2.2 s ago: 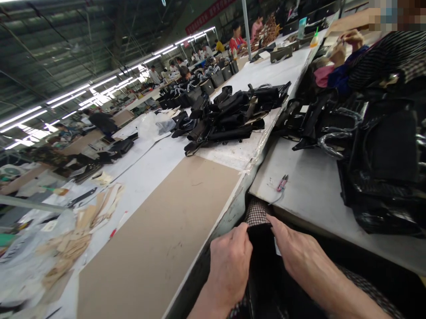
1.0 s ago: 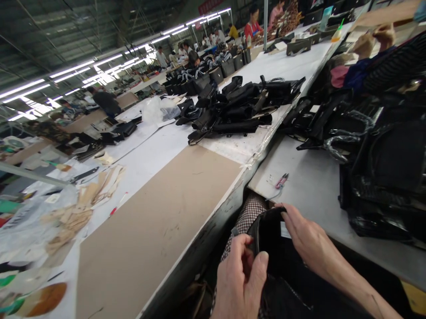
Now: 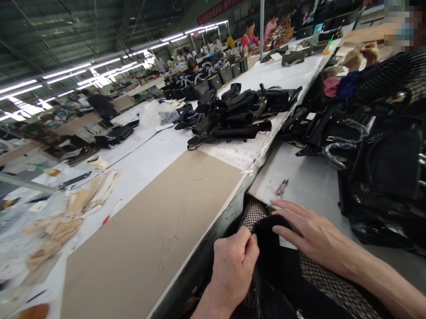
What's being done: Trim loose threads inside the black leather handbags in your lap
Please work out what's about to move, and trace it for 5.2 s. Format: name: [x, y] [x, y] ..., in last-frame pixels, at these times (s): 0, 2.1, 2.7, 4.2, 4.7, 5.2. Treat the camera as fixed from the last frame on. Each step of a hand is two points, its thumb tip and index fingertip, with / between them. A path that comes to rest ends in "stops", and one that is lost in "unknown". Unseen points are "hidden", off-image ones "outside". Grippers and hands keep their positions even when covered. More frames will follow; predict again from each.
black leather handbag: [280, 282] hidden [239, 262] [267, 271] [268, 275] [279, 275]
right hand: [277, 228]/[271, 216] [305, 219]/[290, 218] [262, 270]/[269, 276] [272, 244]/[267, 240] [274, 225]/[269, 232] [284, 221]/[263, 219]

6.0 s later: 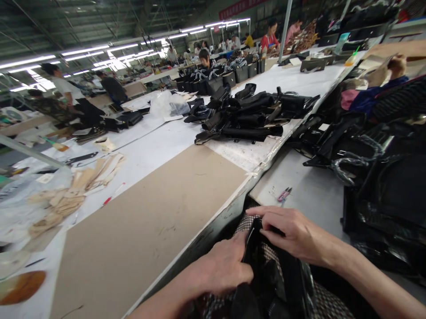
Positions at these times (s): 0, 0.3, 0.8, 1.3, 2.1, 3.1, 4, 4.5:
black leather handbag: [274, 282] [271, 283] [264, 284] [261, 292] [261, 276] [266, 271] [275, 289] [270, 279]
left hand: [251, 278]/[257, 245] [248, 277]/[257, 253] [250, 274]/[240, 273] [251, 267]/[237, 273] [240, 236]/[238, 237] [251, 219]/[249, 225] [242, 285]/[237, 237] [244, 247]/[248, 246]
right hand: [268, 226]/[271, 239] [264, 223]/[264, 231] [258, 217]/[260, 225] [252, 218]/[251, 223] [252, 218]/[256, 226] [259, 215]/[263, 224] [251, 233]/[255, 241] [252, 239]/[255, 242]

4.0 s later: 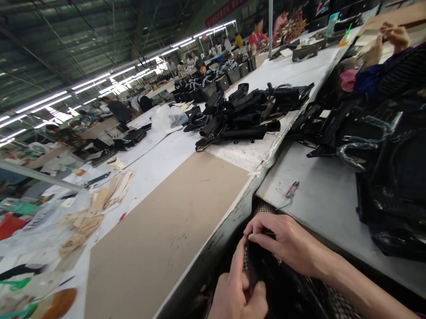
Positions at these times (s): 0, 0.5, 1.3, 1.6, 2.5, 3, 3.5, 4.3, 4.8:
black leather handbag: [283, 288] [276, 278] [282, 277] [294, 286] [325, 300] [324, 300] [300, 287] [301, 288] [298, 279]
left hand: [253, 286]/[243, 239] [248, 248]/[253, 247] [259, 243]/[269, 224] [284, 246]/[282, 244] [289, 229]/[287, 237] [294, 233]/[290, 242] [289, 239]/[291, 249] [289, 236]/[282, 235] [270, 234]/[273, 235]

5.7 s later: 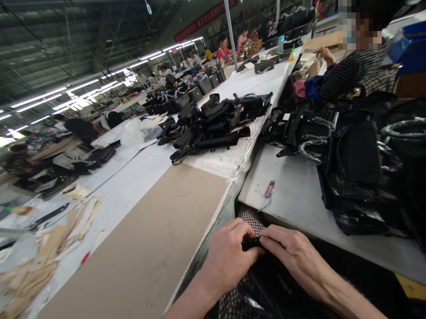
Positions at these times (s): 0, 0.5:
right hand: [262, 236]/[261, 250] [262, 248]/[255, 250]

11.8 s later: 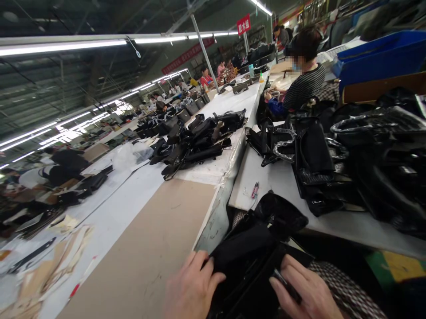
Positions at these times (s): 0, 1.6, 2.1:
black leather handbag: [252, 261] [248, 255] [235, 240]
left hand: [217, 269]/[216, 268] [272, 253]/[261, 236] [260, 237]/[255, 232]
right hand: [278, 275]/[281, 286] [280, 250]/[284, 246] [250, 207]/[254, 217]

